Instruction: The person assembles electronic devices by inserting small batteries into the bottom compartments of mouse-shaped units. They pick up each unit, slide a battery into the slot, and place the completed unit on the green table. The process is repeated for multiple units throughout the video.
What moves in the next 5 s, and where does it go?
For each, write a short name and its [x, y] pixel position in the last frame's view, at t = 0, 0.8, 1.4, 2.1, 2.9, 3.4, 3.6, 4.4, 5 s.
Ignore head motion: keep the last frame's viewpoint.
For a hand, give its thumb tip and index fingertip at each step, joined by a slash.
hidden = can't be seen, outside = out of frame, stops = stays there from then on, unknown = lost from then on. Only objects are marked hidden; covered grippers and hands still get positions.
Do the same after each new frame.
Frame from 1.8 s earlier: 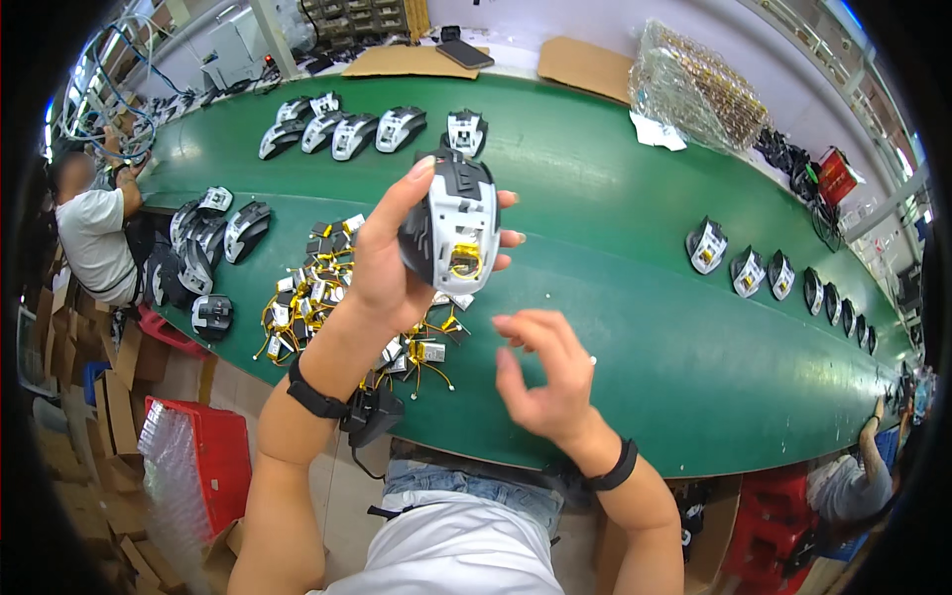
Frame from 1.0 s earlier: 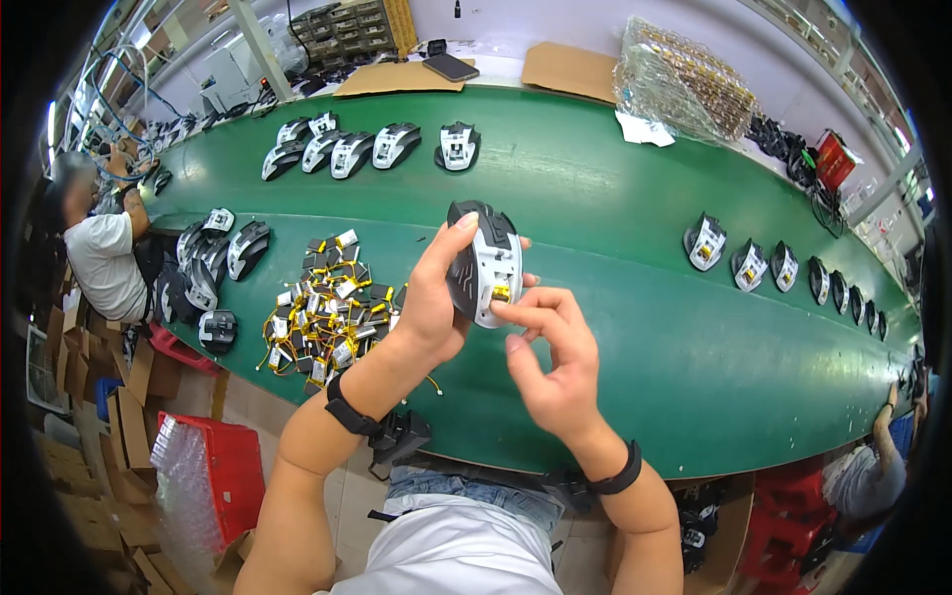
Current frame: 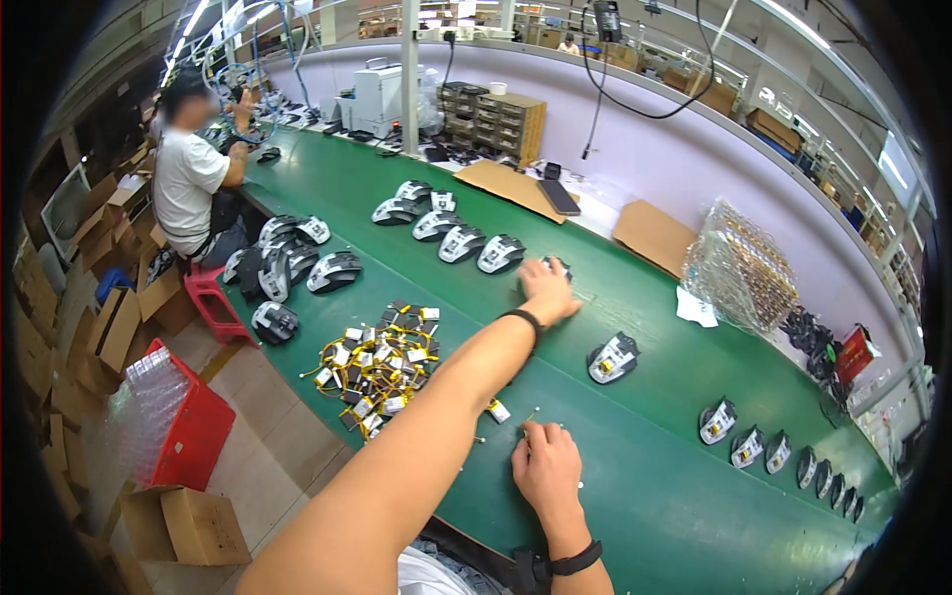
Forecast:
black and silver computer mouse: [553, 272] [564, 321] [516, 374] [527, 400] [511, 386] [517, 395] stops
small battery with yellow wires: [525, 431] [551, 422] [566, 439] [585, 463] [540, 466] [540, 466] [544, 474] [509, 446] [520, 427]
left hand: [575, 306]/[549, 257] [563, 352]/[563, 288] [516, 376]/[530, 355] [523, 388]/[543, 372] [511, 369]/[529, 357] [517, 384]/[538, 370] [519, 386]/[537, 371] [521, 382]/[536, 369] [514, 378]/[532, 363]
right hand: [523, 445]/[527, 434] [541, 423]/[552, 412] [534, 437]/[529, 437] [559, 426]/[566, 426] [627, 456]/[629, 447] [560, 516]/[558, 503] [553, 514]/[557, 507] [523, 463]/[527, 443] [534, 431]/[542, 427]

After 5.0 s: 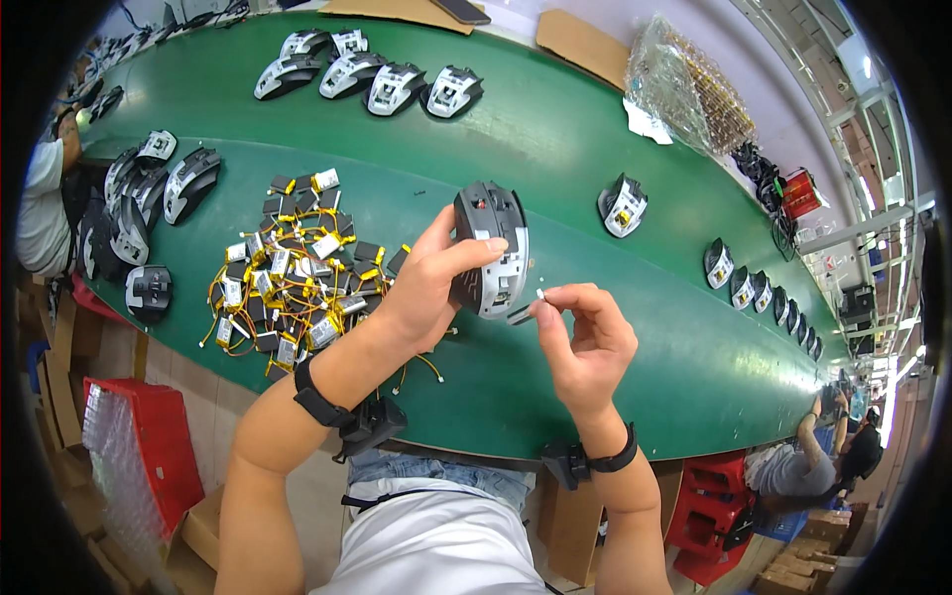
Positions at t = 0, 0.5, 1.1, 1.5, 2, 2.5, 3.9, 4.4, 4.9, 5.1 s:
black and silver computer mouse: [491, 250] [494, 257] [492, 272] [485, 263] [476, 254] [478, 249] [476, 269] [474, 269] [490, 282] [482, 279]
small battery with yellow wires: [522, 312] [540, 318] [520, 321] [508, 323] [492, 326] [502, 353] [497, 311] [487, 319] [505, 318] [498, 315]
left hand: [492, 242]/[504, 211] [463, 209]/[487, 184] [477, 216]/[501, 207] [466, 212]/[492, 205] [454, 204]/[478, 191] [461, 245]/[469, 161] [444, 219]/[499, 223] [442, 218]/[499, 227] [471, 232]/[506, 230] [460, 225]/[503, 232]
right hand: [538, 309]/[548, 303] [519, 315]/[526, 306] [520, 323]/[519, 310] [509, 323]/[511, 309] [495, 332]/[493, 314] [501, 317]/[483, 309] [499, 326]/[512, 290] [491, 342]/[496, 308] [504, 330]/[523, 314] [503, 331]/[521, 318]

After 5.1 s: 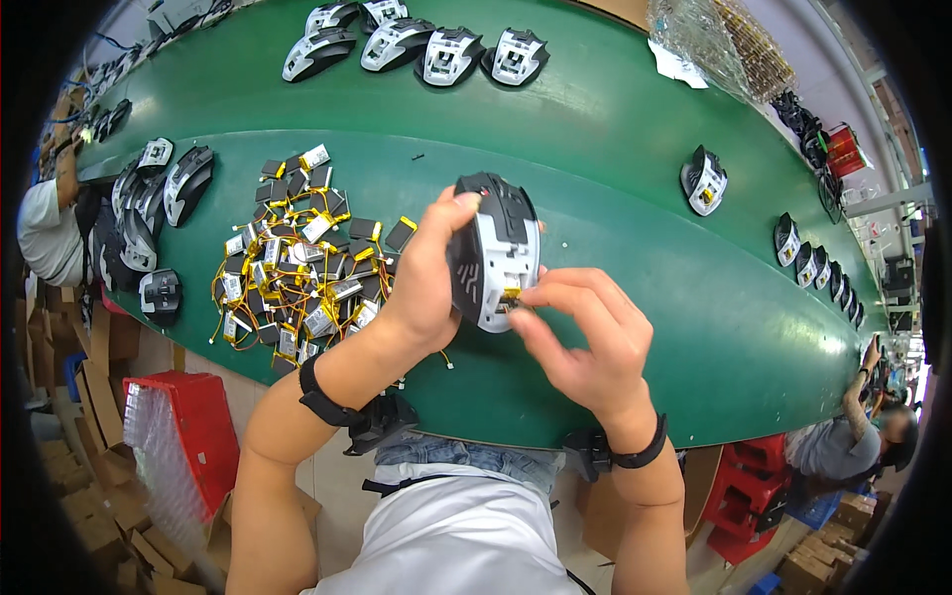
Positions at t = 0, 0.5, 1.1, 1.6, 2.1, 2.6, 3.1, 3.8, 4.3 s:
black and silver computer mouse: [494, 253] [475, 242] [466, 237] [459, 230] [522, 173] [666, 174] stops
black and silver computer mouse: [516, 57] [516, 57] [516, 57] [516, 57] [516, 57] [516, 57] [665, 75] [542, 179] [493, 210]
small battery with yellow wires: [510, 296] [498, 277] [484, 274] [482, 275] [537, 222] [666, 189] stops
small battery with yellow wires: hidden hidden hidden hidden hidden [513, 272] [542, 254] [516, 280] [550, 287]
left hand: [459, 193]/[516, 196] [431, 187]/[497, 194] [417, 176]/[490, 182] [417, 171]/[486, 171] [537, 105]/[567, 124] [631, 118]/[610, 99] [563, 93]/[545, 37] [470, 170]/[466, 133] [491, 209]/[508, 174]
right hand: [518, 315]/[537, 300] [502, 309]/[506, 286] [518, 330]/[499, 293] [497, 332]/[481, 295] [458, 333]/[462, 305] [527, 242]/[525, 240] [546, 222]/[546, 206] [525, 247]/[515, 227] [543, 241]/[552, 242]

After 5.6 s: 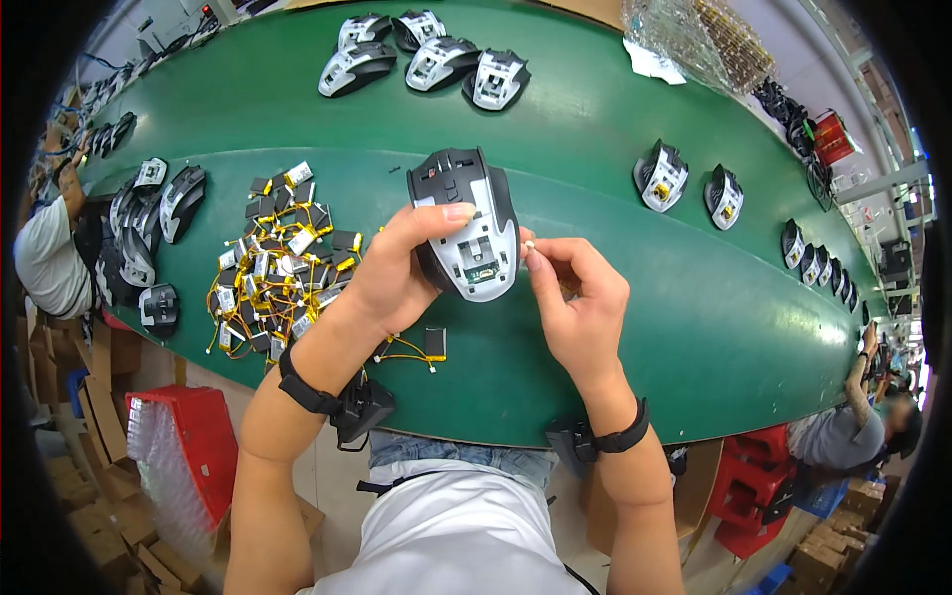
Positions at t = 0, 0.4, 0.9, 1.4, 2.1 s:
black and silver computer mouse: [466, 223] [467, 224] [465, 231] [466, 236] [464, 253]
small battery with yellow wires: [570, 290] [595, 287] [571, 298] [554, 315] hidden
left hand: [456, 210]/[502, 210] [468, 221]/[503, 202] [488, 230]/[505, 210] [468, 192]/[500, 214] [484, 203]/[496, 222]
right hand: [532, 255]/[533, 252] [552, 252]/[550, 243] [527, 270]/[539, 262] [518, 286]/[520, 281] [497, 303]/[499, 301]

